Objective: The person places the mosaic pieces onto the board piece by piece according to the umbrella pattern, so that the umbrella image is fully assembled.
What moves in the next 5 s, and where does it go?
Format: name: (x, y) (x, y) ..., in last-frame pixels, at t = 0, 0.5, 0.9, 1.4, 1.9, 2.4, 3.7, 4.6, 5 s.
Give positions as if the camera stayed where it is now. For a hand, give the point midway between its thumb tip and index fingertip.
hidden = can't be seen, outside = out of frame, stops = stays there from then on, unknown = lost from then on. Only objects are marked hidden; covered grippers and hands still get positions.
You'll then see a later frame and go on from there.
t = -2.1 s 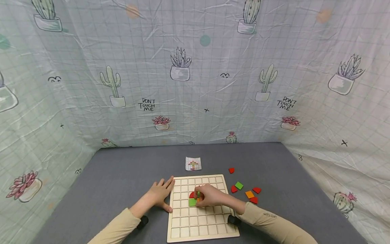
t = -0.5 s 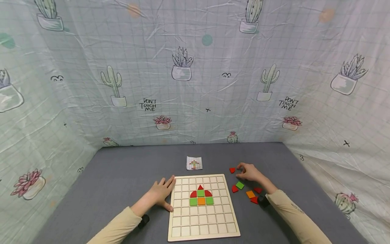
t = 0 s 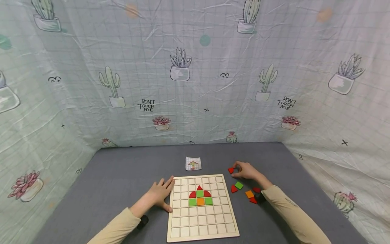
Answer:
red quarter-circle tile: (231, 170) (231, 170) (231, 169) (231, 169) (232, 170) (228, 175) (218, 200) stops
right hand: (233, 173) (231, 171) (230, 172) (231, 172) (232, 172) (227, 178) (217, 203) stops

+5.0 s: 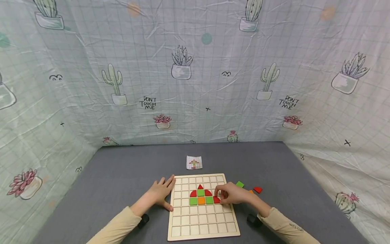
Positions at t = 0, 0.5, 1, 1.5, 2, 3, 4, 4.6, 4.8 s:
red quarter-circle tile: (257, 189) (257, 189) (257, 189) (257, 189) (258, 189) (258, 188) (229, 192) (214, 196) (209, 197)
right hand: (217, 201) (221, 197) (236, 192) (253, 190) (255, 192) (258, 191) (228, 193) (214, 197) (210, 198)

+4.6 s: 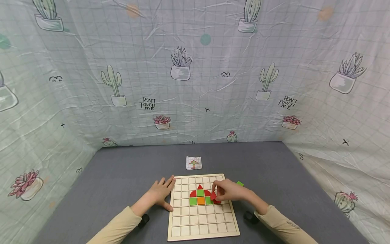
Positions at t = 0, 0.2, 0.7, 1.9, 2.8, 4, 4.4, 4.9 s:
red quarter-circle tile: (213, 196) (209, 197) (200, 200) (185, 202) stops
right hand: (214, 197) (209, 198) (200, 201) (186, 204) (185, 204) (223, 182) (239, 184) (240, 185)

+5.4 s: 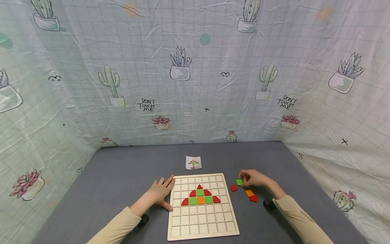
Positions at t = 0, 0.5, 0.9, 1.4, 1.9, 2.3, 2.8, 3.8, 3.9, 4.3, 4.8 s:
green square tile: (239, 182) (238, 181) (234, 180) (225, 190) (217, 198) (210, 204) (202, 209) stops
right hand: (240, 184) (241, 184) (236, 183) (226, 192) (219, 201) (211, 208) (204, 212) (203, 210) (203, 210) (204, 208) (217, 199)

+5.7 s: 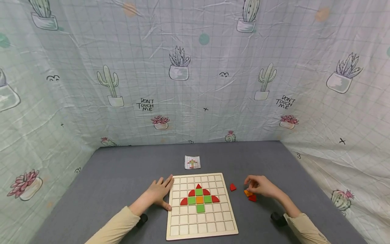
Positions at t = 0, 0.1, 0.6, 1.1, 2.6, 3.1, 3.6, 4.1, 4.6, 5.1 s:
orange square tile: (247, 192) (247, 192) (248, 192) (247, 189) (238, 191) (225, 201) (211, 210) (204, 217) stops
right hand: (246, 189) (248, 189) (250, 192) (249, 190) (241, 193) (226, 204) (213, 212) (206, 220) stops

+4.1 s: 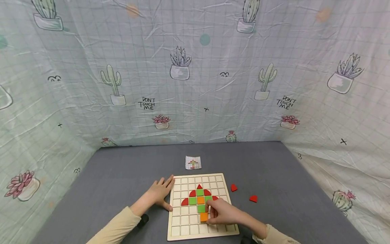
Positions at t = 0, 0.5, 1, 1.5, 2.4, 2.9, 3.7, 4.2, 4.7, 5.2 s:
right hand: (206, 220) (205, 220) (204, 220) (205, 216) (235, 196) (254, 197) (254, 201) stops

